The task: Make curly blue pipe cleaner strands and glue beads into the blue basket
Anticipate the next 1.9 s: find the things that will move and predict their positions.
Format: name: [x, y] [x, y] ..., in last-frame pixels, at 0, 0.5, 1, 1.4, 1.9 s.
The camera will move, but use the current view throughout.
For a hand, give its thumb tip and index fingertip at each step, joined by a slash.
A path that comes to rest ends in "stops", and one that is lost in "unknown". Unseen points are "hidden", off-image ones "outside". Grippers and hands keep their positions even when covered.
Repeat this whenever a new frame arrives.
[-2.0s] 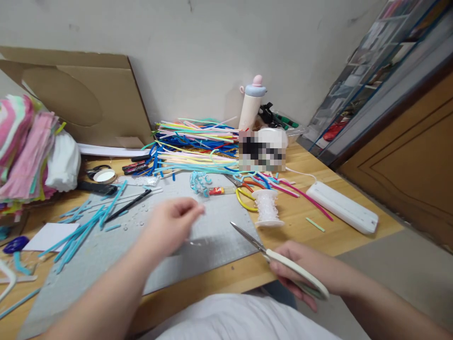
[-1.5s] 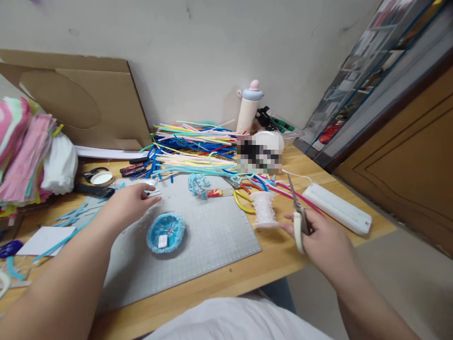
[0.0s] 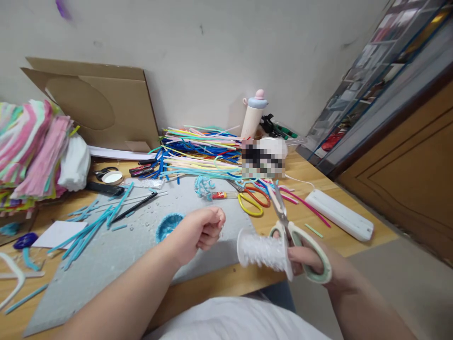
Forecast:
pale green scissors: [294, 236] [279, 225] [319, 228] [284, 281] [272, 271]
white spool of bead string: [264, 252] [262, 218] stops
clear bead strand: [230, 230] [221, 277] [216, 270] [223, 254] [222, 256]
left hand: [222, 223]/[218, 226] [215, 245]/[221, 235] [217, 250]/[224, 237] [224, 243]/[221, 255] [226, 247]/[222, 258]
right hand: [281, 249]/[280, 250] [277, 232]/[285, 234] [292, 239]/[293, 233] [263, 288]/[289, 309] [254, 273]/[276, 295]

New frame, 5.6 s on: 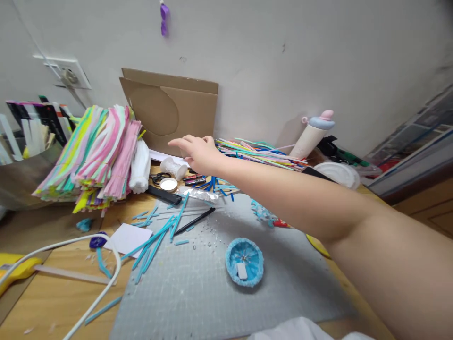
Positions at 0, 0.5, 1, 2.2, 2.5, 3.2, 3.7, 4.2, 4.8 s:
blue pipe cleaner basket: [245, 262] [245, 262] [264, 273] stops
clear bead strand: hidden hidden hidden [287, 229] [311, 239] [311, 224] [324, 241] [311, 244] [286, 245]
right hand: [190, 159]/[171, 146] [252, 248]/[240, 233] [266, 258]/[254, 248] [298, 241]/[285, 232] [314, 241]/[304, 241] [355, 199]/[347, 202] [334, 222]/[331, 225] [330, 223]/[322, 230] [329, 247]/[326, 249]

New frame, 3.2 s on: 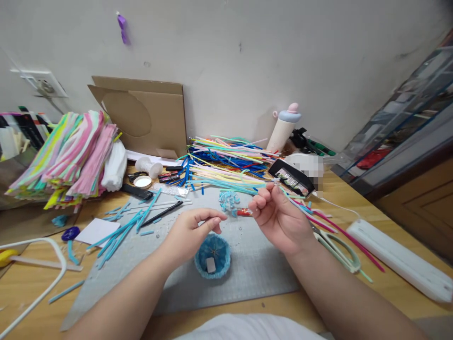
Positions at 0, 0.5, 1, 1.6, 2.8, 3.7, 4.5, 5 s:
clear bead strand: [241, 210] [240, 222] [232, 226] [213, 228] [201, 226] [215, 227] [211, 233] [222, 250]
left hand: [222, 219]/[227, 222] [225, 228]/[228, 207] [232, 239]/[228, 226] [203, 220]/[205, 222] [183, 205]/[186, 203] [207, 224]/[209, 225] [200, 220]/[199, 222] [220, 270]/[212, 265]
right hand: [271, 185]/[268, 188] [249, 205]/[247, 208] [247, 207]/[243, 213] [237, 226]/[234, 228] [229, 245]/[223, 248] [238, 226]/[236, 226] [236, 240]/[232, 241] [228, 222]/[227, 227]

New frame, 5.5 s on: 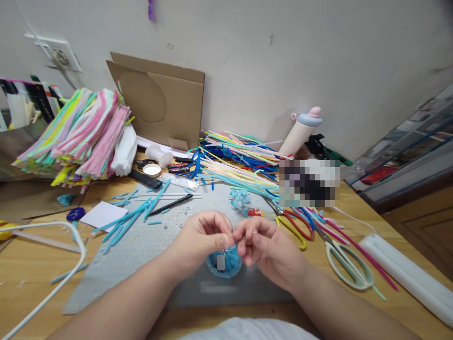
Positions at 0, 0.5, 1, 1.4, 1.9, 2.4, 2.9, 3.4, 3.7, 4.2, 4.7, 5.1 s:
clear bead strand: [237, 239] [236, 242] [249, 231] [270, 239] [272, 219] [272, 225] [250, 227] [237, 218] [237, 220] [244, 225] [243, 249] [248, 243]
left hand: [240, 242]/[227, 242] [237, 238]/[230, 244] [239, 238]/[235, 242] [252, 270]/[248, 262] [235, 242]/[238, 248] [224, 225]/[224, 236] [222, 222]/[223, 232] [220, 219]/[220, 229] [221, 220]/[221, 228] [231, 225]/[237, 221] [247, 255]/[243, 257] [246, 252]/[249, 250]
right hand: [247, 238]/[243, 244] [243, 254]/[229, 257] [274, 213]/[271, 216] [304, 200]/[302, 201] [314, 194]/[311, 194] [328, 229]/[318, 226] [273, 237]/[272, 230] [249, 226]/[248, 216] [248, 222]/[247, 214] [261, 233]/[254, 231] [246, 250]/[239, 247] [252, 239]/[251, 241]

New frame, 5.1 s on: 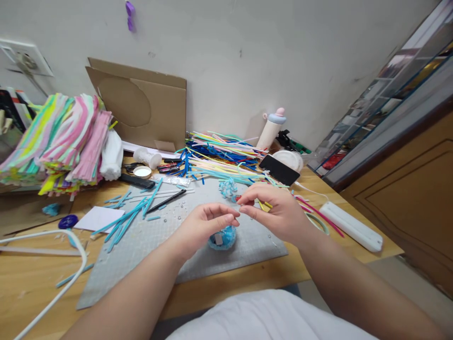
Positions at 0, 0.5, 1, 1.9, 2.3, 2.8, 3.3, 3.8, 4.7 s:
clear bead strand: [239, 212] [239, 211] [245, 208] [256, 213] [259, 205] [254, 202] [226, 233] [243, 213] [233, 214]
left hand: [238, 216]/[239, 218] [238, 219]/[236, 214] [241, 225]/[240, 218] [248, 238]/[231, 238] [245, 232]/[239, 233] [237, 226]/[234, 226] [222, 203]/[225, 200] [239, 231]/[244, 229] [234, 212]/[234, 208]
right hand: [241, 207]/[240, 209] [245, 205]/[248, 208] [257, 195]/[260, 201] [273, 189]/[275, 192] [277, 179]/[281, 183] [270, 182]/[272, 185] [239, 263]/[241, 271] [248, 198]/[247, 200] [235, 221]/[236, 225]

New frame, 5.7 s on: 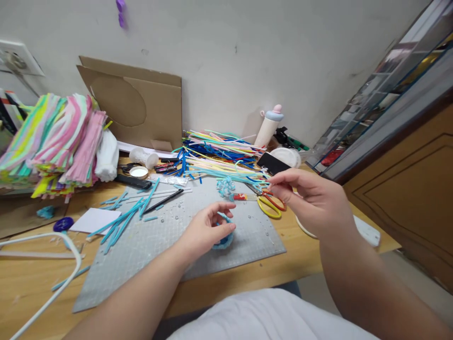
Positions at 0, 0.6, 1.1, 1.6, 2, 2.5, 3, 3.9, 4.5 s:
clear bead strand: [251, 202] [247, 206] [246, 216] [254, 207] [251, 201] [245, 215] [252, 214] [236, 219] [239, 227]
left hand: [239, 226]/[238, 208] [238, 219]/[235, 223] [243, 225]/[241, 223] [235, 222]/[232, 220] [232, 223]/[233, 202] [242, 227]/[241, 230] [243, 230]/[236, 233] [236, 218]/[229, 224] [239, 223]/[233, 230]
right hand: [272, 187]/[267, 185] [261, 200]/[256, 197] [255, 211]/[250, 209] [274, 194]/[271, 190] [269, 196]/[265, 193] [263, 192]/[263, 193] [270, 189]/[272, 190] [253, 209]/[253, 207] [243, 228]/[239, 236]

